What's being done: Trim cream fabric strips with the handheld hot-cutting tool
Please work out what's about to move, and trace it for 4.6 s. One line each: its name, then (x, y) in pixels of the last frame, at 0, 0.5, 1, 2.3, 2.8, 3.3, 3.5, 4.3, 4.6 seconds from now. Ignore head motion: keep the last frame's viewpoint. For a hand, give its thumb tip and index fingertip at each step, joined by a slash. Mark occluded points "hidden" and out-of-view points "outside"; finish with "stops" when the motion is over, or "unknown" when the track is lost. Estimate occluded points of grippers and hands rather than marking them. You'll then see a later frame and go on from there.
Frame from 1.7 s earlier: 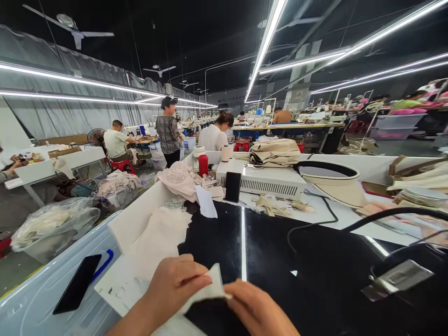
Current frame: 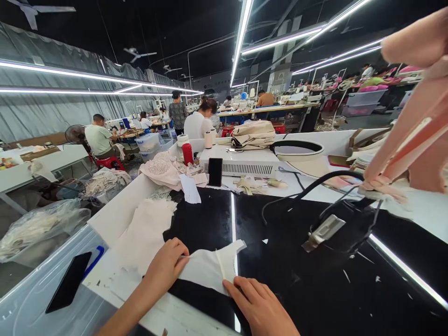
cream fabric piece with seam: (212, 266) (212, 269) (212, 268) (219, 272) stops
black handheld hot-cutting tool: (333, 230) (333, 230) (333, 230) (331, 280) (321, 278) (321, 280) (319, 279) (320, 279) (326, 273)
left hand: (183, 257)/(187, 260) (169, 244)/(184, 236) (222, 290)/(232, 285) (251, 313)/(255, 321) (249, 304)/(255, 308) (245, 301)/(250, 311) (245, 307)/(252, 315) (246, 320)/(251, 315) (247, 321)/(252, 315)

